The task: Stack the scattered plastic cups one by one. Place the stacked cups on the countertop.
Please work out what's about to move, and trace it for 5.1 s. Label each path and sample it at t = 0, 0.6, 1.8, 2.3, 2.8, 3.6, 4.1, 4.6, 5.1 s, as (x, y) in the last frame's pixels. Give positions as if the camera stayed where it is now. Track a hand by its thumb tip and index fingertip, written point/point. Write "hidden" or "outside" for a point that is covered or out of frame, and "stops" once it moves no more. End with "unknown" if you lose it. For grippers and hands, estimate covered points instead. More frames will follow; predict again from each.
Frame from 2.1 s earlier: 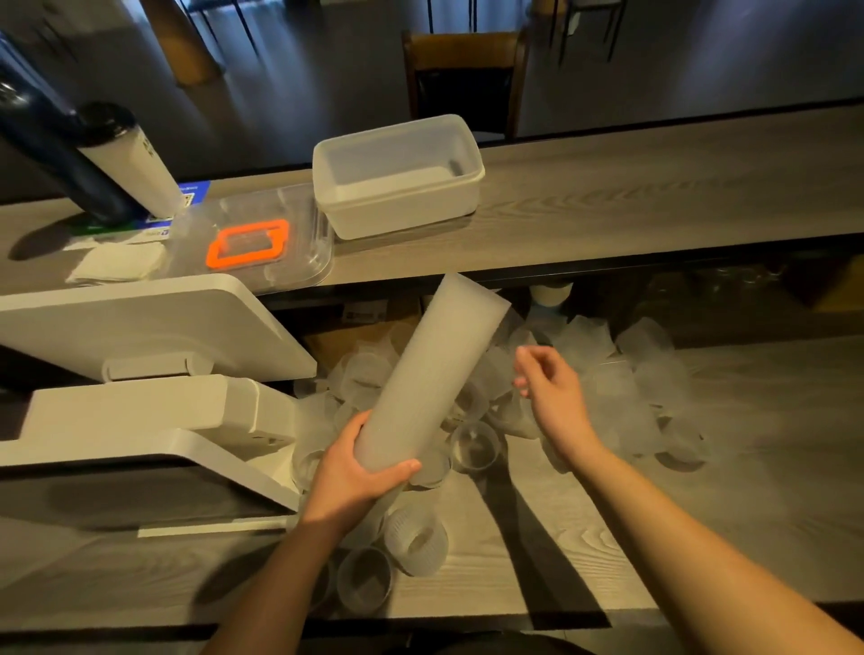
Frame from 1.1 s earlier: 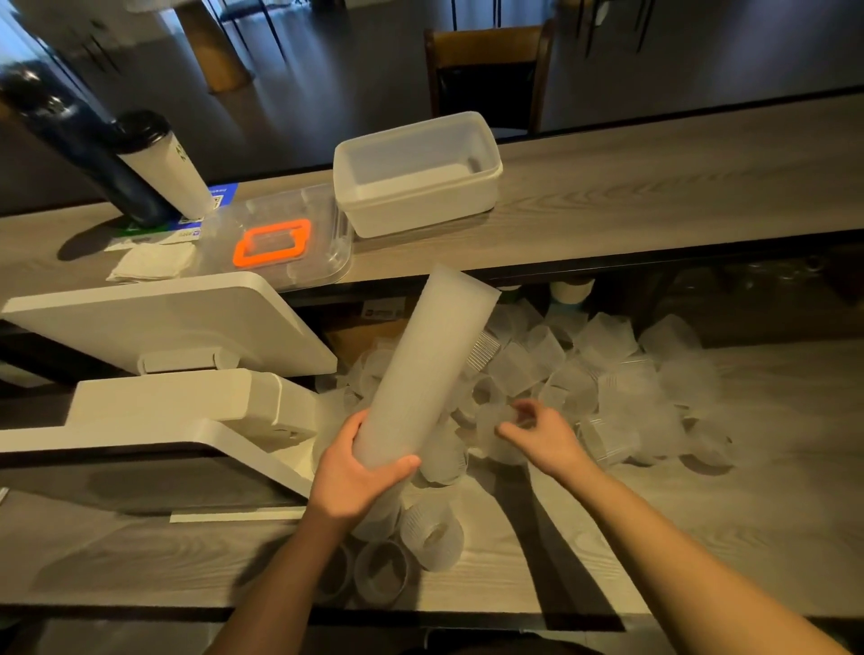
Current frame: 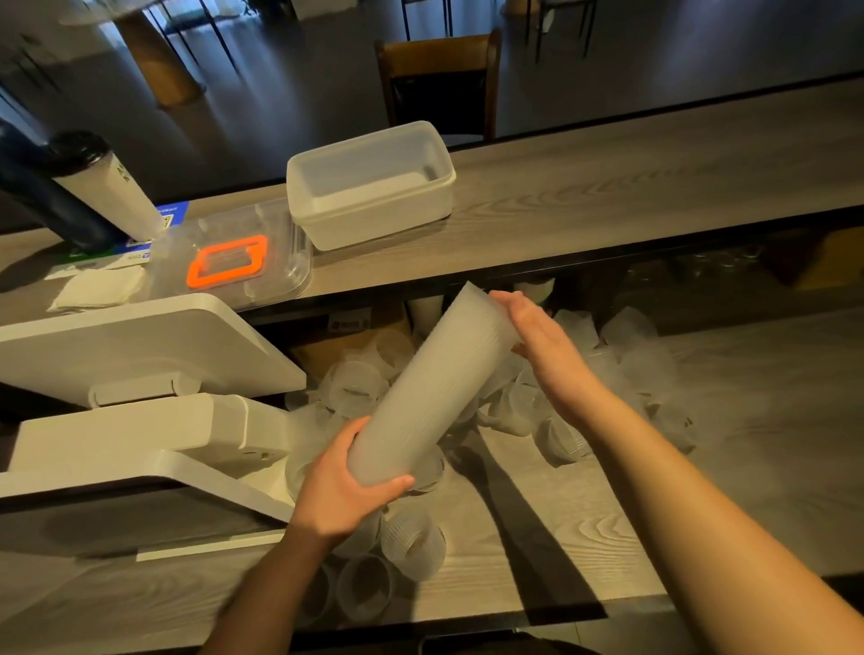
tall stack of plastic cups: (431, 386) (442, 357) (472, 369) (478, 399) (456, 348) (532, 2) (521, 9) (411, 216) (411, 216)
translucent plastic cup: hidden (614, 373) (626, 297) (560, 315) hidden hidden hidden hidden hidden
left hand: (414, 481)/(375, 417) (440, 454)/(396, 403) (446, 465)/(410, 400) (436, 493)/(405, 416) (447, 441)/(414, 388) (526, 150)/(481, 106) (514, 127)/(477, 93) (487, 192)/(450, 163) (363, 420)/(351, 384)
right hand: (506, 293)/(488, 293) (585, 370)/(631, 353) (626, 301)/(647, 275) (560, 318)/(560, 286) (482, 342)/(476, 331) (544, 125)/(545, 98) (518, 121)/(534, 85) (521, 209)/(548, 173) (453, 414)/(468, 371)

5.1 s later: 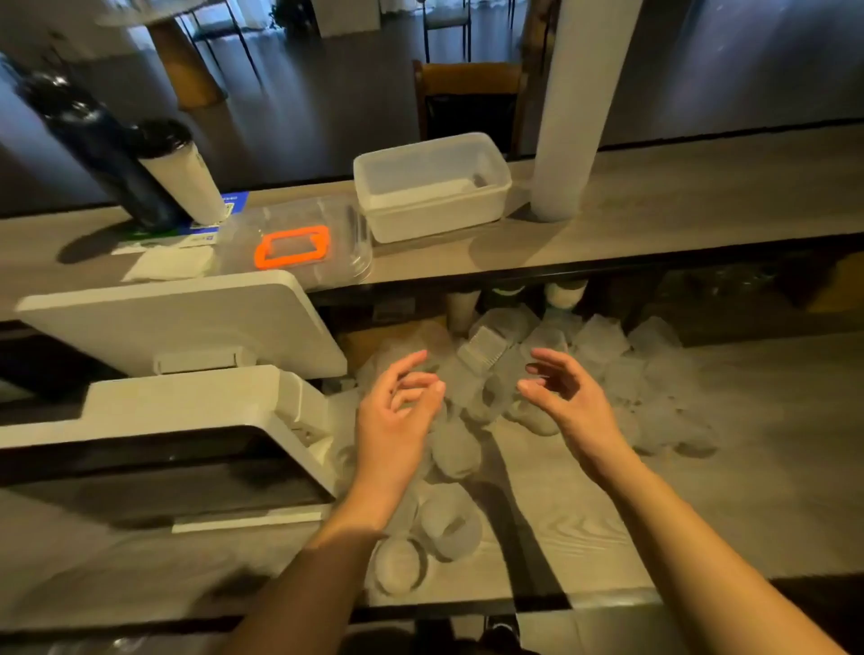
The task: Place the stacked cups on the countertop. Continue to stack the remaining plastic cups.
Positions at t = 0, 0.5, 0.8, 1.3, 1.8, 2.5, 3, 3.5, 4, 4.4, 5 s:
short stack of plastic cups: hidden (386, 511) (386, 511) (396, 503) (420, 525) (403, 529) (369, 542) (384, 540) (399, 558) (340, 573) (310, 592)
translucent plastic cup: (448, 521) (448, 521) (448, 521) (461, 511) (479, 482) hidden hidden hidden hidden hidden hidden
translucent plastic cup: hidden hidden hidden hidden (438, 554) (438, 554) (444, 533) (456, 502) (420, 550) hidden hidden
left hand: (439, 388)/(428, 356) (410, 539)/(389, 509) (401, 538)/(361, 502) (419, 516)/(369, 485) (437, 549)/(407, 494) (429, 562)/(392, 481) (388, 565)/(368, 504) (398, 562)/(381, 509) (425, 590)/(404, 525) (360, 607)/(336, 543) (328, 610)/(311, 562)
right hand: (519, 389)/(528, 354) (443, 534)/(475, 471) (427, 545)/(470, 476) (441, 531)/(474, 479) (482, 485)/(494, 459) (450, 480)/(444, 462) (433, 576)/(455, 492) (455, 490)/(466, 465) (433, 529)/(415, 505) (400, 559)/(433, 515) (386, 572)/(411, 514)

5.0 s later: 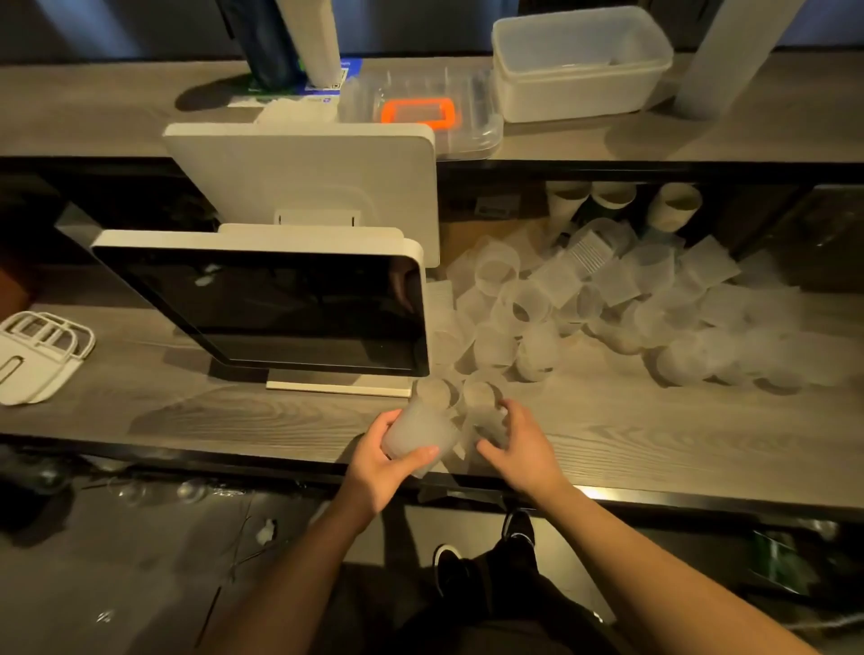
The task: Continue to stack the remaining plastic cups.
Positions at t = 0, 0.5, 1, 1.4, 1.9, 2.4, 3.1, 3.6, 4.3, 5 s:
short stack of plastic cups: (420, 435) (468, 411) (455, 417) (412, 430) (411, 431) (451, 408) (380, 443) (361, 451) (451, 417) (417, 428)
translucent plastic cup: (482, 432) (511, 386) hidden hidden hidden hidden hidden hidden hidden hidden
translucent plastic cup: hidden hidden hidden hidden hidden hidden (427, 436) (423, 437) (479, 396) hidden
translucent plastic cup: (433, 394) (433, 394) (433, 394) (433, 394) (433, 394) (433, 394) (433, 394) (433, 394) (433, 394) (454, 387)
left hand: (434, 453)/(414, 416) (485, 440)/(463, 393) (475, 439)/(446, 397) (424, 445)/(400, 415) (426, 443)/(397, 415) (470, 436)/(445, 394) (393, 460)/(364, 429) (373, 468)/(341, 438) (467, 449)/(442, 402) (429, 447)/(398, 416)
right hand: (474, 440)/(497, 398) (515, 386)/(510, 352) (497, 382)/(499, 368) (467, 426)/(498, 373) (474, 403)/(497, 385) (488, 382)/(481, 368) (422, 428)/(444, 404) (419, 452)/(434, 404) (487, 381)/(481, 379) (438, 414)/(473, 375)

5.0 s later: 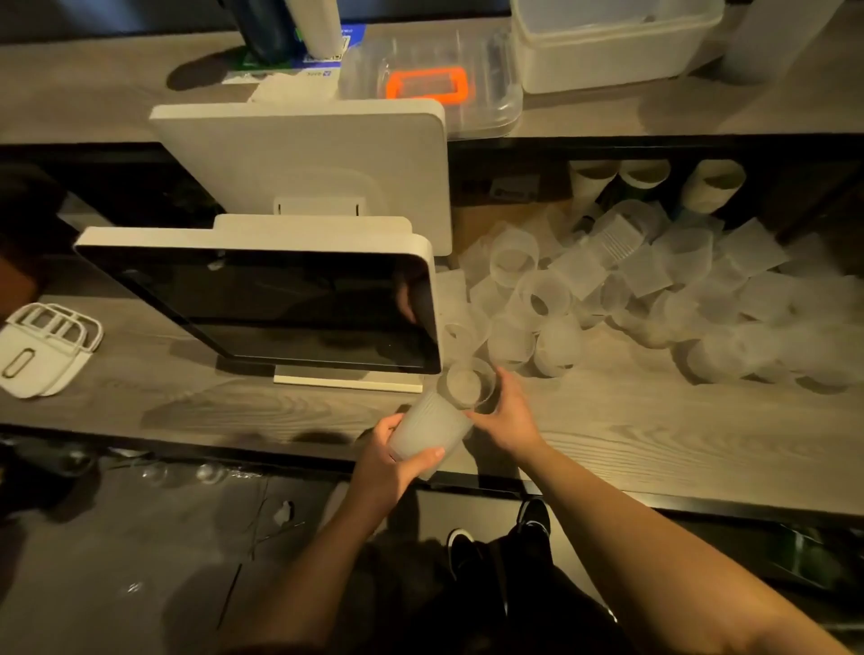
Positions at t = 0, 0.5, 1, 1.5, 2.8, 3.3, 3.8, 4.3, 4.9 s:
short stack of plastic cups: (429, 431) (436, 427) (525, 414) (528, 384) (603, 314) (594, 285) (575, 277) (588, 280) (632, 290)
translucent plastic cup: (468, 384) (494, 389) (561, 387) hidden hidden hidden hidden hidden hidden
translucent plastic cup: (556, 347) (556, 347) (556, 347) (556, 347) (600, 297) hidden hidden hidden hidden
translucent plastic cup: hidden hidden (620, 239) (620, 239) (620, 239) (620, 238) (610, 246) (660, 229) (676, 249)
left hand: (442, 452)/(409, 417) (452, 450)/(420, 414) (540, 457)/(515, 403) (545, 418)/(508, 373) (629, 344)/(584, 300) (619, 315)/(565, 282) (600, 297)/(545, 271) (611, 304)/(559, 275) (654, 324)/(607, 273)
right hand: (452, 414)/(489, 370) (495, 399)/(514, 374) (569, 397)/(573, 370) (583, 342)/(564, 339) (630, 270)/(613, 266) (625, 238)/(650, 210) (604, 255)/(634, 224) (662, 223)/(693, 198) (684, 240)/(678, 212)

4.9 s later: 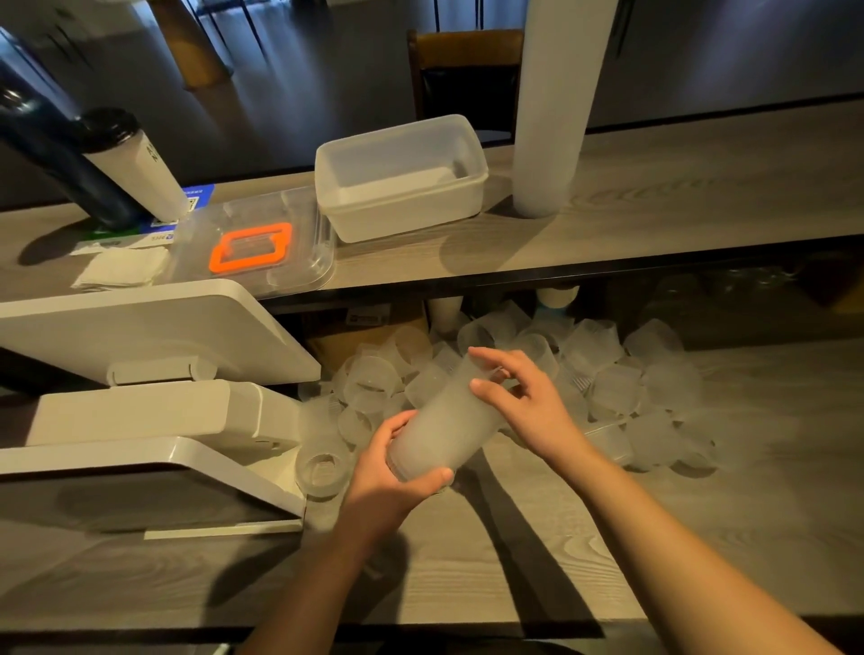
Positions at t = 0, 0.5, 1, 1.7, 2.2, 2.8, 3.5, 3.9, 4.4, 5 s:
short stack of plastic cups: (437, 434) (471, 426) (523, 430) (517, 421) (509, 414) (500, 425) (520, 424) (532, 429) (521, 427) (522, 437)
translucent plastic cup: (606, 444) (606, 444) (607, 449) (618, 440) (592, 384) (546, 378) hidden hidden hidden hidden
translucent plastic cup: hidden hidden hidden (621, 468) (621, 468) (621, 468) (612, 471) (609, 473) (610, 445) (577, 399)
left hand: (451, 473)/(420, 414) (489, 469)/(450, 413) (531, 473)/(502, 416) (527, 458)/(498, 406) (526, 457)/(490, 401) (515, 468)/(485, 406) (526, 466)/(497, 410) (545, 472)/(509, 414) (534, 472)/(500, 413) (522, 484)/(508, 421)
right hand: (473, 381)/(469, 352) (531, 385)/(523, 374) (599, 426)/(634, 451) (605, 428)/(656, 430) (593, 373)/(618, 361) (554, 370)/(560, 346) (605, 422)/(607, 421) (578, 481)/(632, 456) (606, 433)/(611, 434) (577, 388)/(579, 370)

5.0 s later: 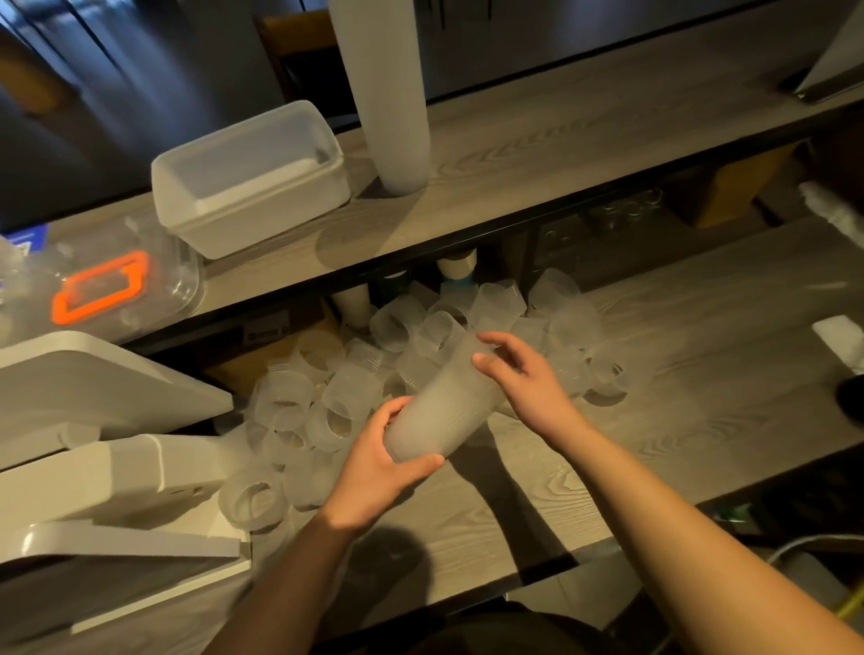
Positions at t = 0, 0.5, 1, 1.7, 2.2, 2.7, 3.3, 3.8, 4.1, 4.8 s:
short stack of plastic cups: (435, 415) (444, 423) (423, 409) (418, 403) (420, 412) (419, 415) (409, 405) (389, 409) (404, 411) (406, 417)
translucent plastic cup: hidden (519, 381) (512, 387) (518, 376) (457, 363) (454, 369) hidden hidden hidden hidden
translucent plastic cup: (485, 386) (485, 386) (485, 386) (485, 386) hidden hidden (478, 386) (470, 398) (485, 390) (443, 370)
left hand: (443, 460)/(419, 402) (462, 465)/(428, 408) (443, 446)/(405, 400) (428, 430)/(402, 398) (433, 451)/(406, 402) (433, 456)/(405, 402) (422, 439)/(394, 401) (400, 440)/(371, 403) (414, 442)/(386, 405) (422, 458)/(393, 409)
right hand: (474, 354)/(477, 335) (478, 351)/(447, 364) (502, 412)/(514, 362) (525, 360)/(534, 347) (457, 350)/(461, 331) (448, 362)/(442, 336) (470, 378)/(501, 371) (462, 410)/(486, 371) (476, 399)/(487, 376) (442, 379)/(445, 341)

